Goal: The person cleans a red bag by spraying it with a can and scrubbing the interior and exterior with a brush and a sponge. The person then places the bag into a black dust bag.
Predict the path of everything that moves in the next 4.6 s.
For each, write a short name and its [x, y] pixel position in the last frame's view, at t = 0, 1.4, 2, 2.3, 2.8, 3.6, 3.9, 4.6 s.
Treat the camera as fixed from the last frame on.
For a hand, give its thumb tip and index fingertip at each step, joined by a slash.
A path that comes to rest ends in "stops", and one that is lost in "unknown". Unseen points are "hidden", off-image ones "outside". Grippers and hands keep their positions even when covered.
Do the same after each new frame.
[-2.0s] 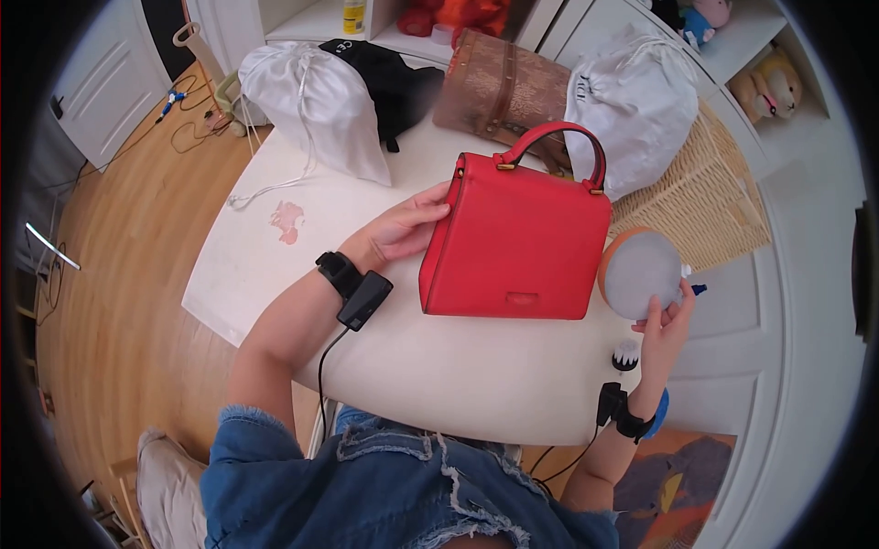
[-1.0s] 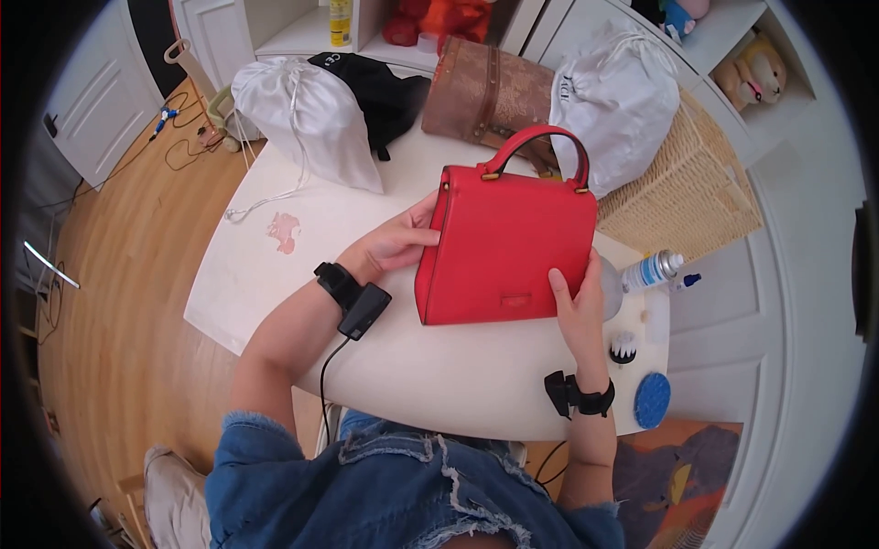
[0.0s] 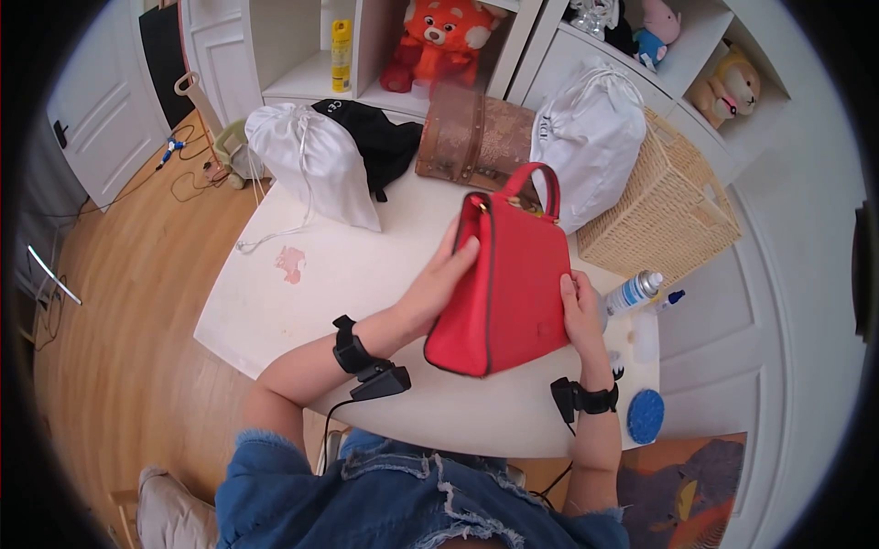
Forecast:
red leather handbag: [503, 284] [490, 285] [494, 285] [494, 285] [494, 285] [494, 286] [495, 286] [475, 260]
blue and white spray can: [630, 292] [630, 292] [634, 290] [601, 322] [535, 331] [530, 343] [635, 284] [633, 288]
left hand: [482, 244]/[476, 211] [411, 276]/[429, 276] [428, 284]/[448, 284] [426, 286]/[453, 284] [425, 283]/[456, 285] [425, 283]/[454, 283] [426, 286]/[455, 285] [410, 270]/[433, 263]
right hand: [564, 277]/[561, 271] [568, 282]/[575, 267] [630, 277]/[667, 274] [578, 320]/[621, 290] [525, 330]/[552, 298] [519, 345]/[548, 309] [634, 265]/[667, 255] [632, 274]/[659, 268]

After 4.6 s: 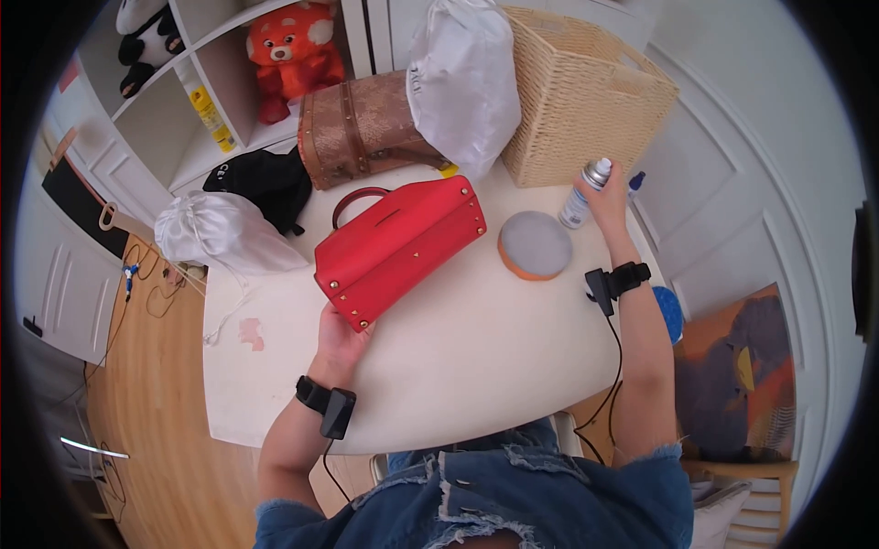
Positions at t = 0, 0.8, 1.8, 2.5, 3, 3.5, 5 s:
small black brush with white bristles: hidden [590, 287] [471, 188] [468, 190] [480, 187] [427, 261] [447, 256]
right hand: [575, 180]/[602, 161] [586, 304]/[597, 270] [457, 187]/[474, 184] [457, 186]/[473, 182] [488, 168]/[490, 170] [427, 279]/[430, 247] [455, 276]/[448, 247]

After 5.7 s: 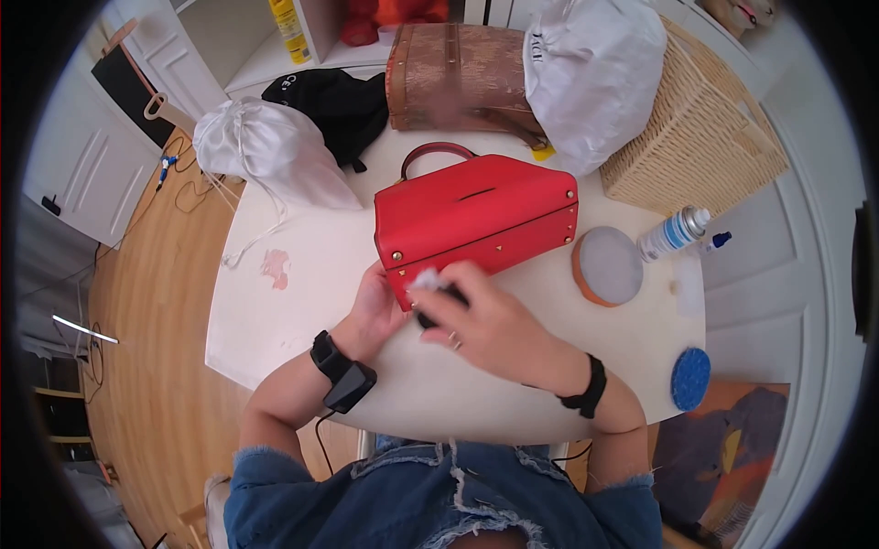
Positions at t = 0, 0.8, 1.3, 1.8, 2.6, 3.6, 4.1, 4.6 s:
small black brush with white bristles: [435, 296] [462, 225] [393, 284] [504, 210] [503, 233] [410, 316] [463, 288] [531, 259]
left hand: [397, 255]/[429, 243] [398, 253]/[426, 242] [397, 296]/[420, 270] [398, 253]/[427, 241] [396, 252]/[427, 239] [399, 252]/[430, 250] [399, 251]/[431, 242] unknown
right hand: [434, 334]/[419, 296] [478, 219]/[476, 187] [396, 324]/[373, 295] [504, 232]/[504, 198] [513, 262]/[501, 223] [427, 344]/[400, 322] [476, 319]/[448, 293] [536, 283]/[518, 253]

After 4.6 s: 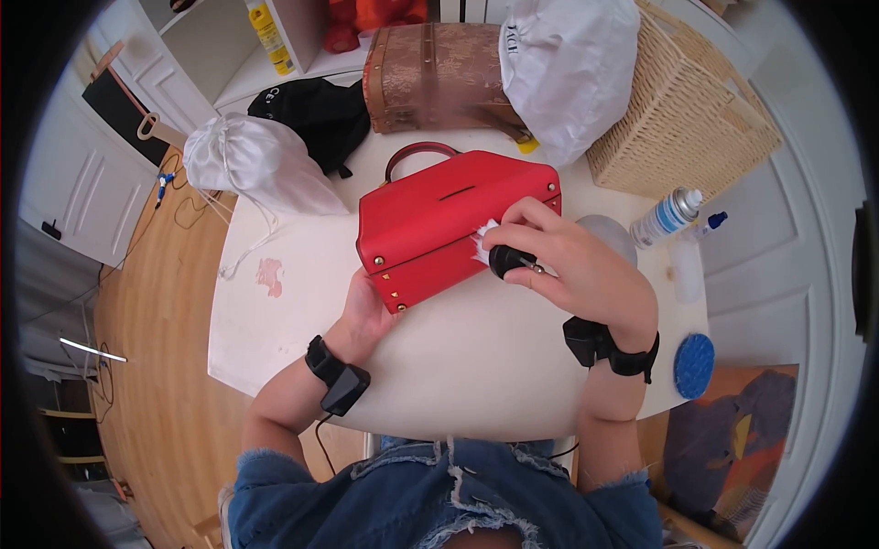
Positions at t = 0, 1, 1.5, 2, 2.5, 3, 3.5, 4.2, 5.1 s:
red leather handbag: [457, 221] [458, 224] [459, 225] [458, 226] [459, 224] [460, 224] [435, 229] [443, 226] [458, 226]
round orange and gray sponge: [607, 240] [607, 240] [607, 240] [607, 240] [585, 260] [589, 214] [473, 223] [558, 192] [616, 189]
small black brush with white bristles: [503, 251] [622, 241] [649, 297] [633, 311] [623, 332] stops
right hand: [516, 276]/[495, 246] [612, 241]/[612, 214] [651, 307]/[655, 288] [638, 321]/[649, 288] [608, 265]/[632, 241] [655, 230]/[660, 199] [545, 227]/[560, 208] [587, 212]/[599, 202] [623, 200]/[627, 197]

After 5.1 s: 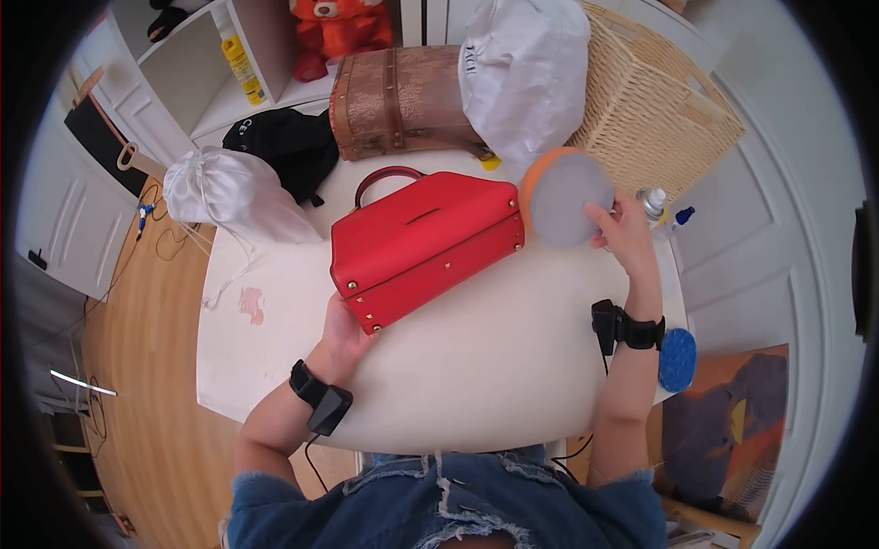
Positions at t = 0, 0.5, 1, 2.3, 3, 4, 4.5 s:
round orange and gray sponge: [566, 198] [557, 197] [550, 224] [368, 312] [454, 287] [527, 239] [406, 269]
right hand: [584, 206]/[589, 203] [583, 212]/[578, 205] [571, 225]/[567, 214] [428, 309]/[442, 285] [494, 279]/[498, 255] [554, 235]/[552, 226] [454, 267]/[474, 256]

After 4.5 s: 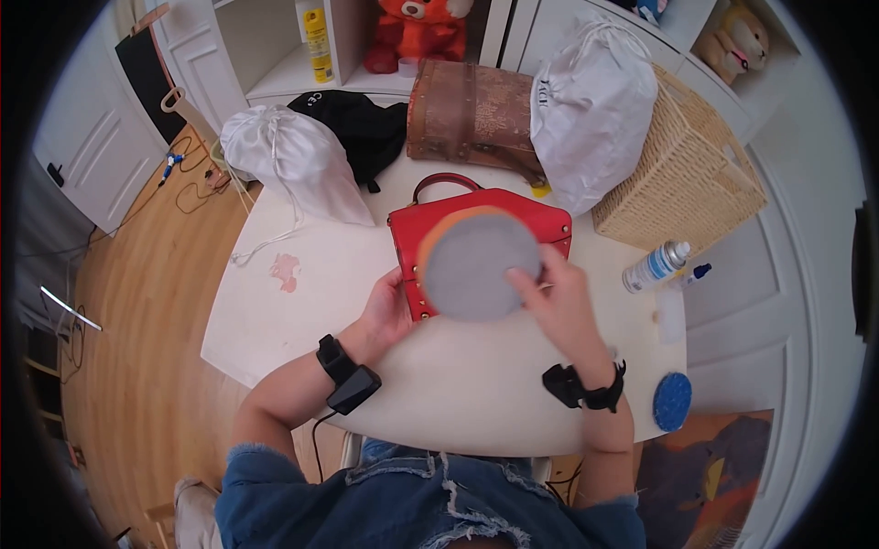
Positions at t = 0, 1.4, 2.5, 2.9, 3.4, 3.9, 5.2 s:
red leather handbag: [478, 240] [487, 248] [549, 278] [549, 281] [541, 278] [547, 278] [565, 257]
round orange and gray sponge: [479, 264] [623, 308] stops
left hand: [407, 267]/[433, 261] [427, 254]/[434, 231] [501, 328]/[537, 286] [513, 300]/[544, 243] [518, 238]/[503, 243] [501, 273]/[507, 268] [578, 324]/[568, 298]
right hand: [513, 273]/[529, 268] [540, 339]/[555, 285] [551, 339]/[565, 299] [555, 337]/[562, 304] [547, 336]/[563, 292] [563, 328]/[614, 262] [623, 231]/[614, 221]

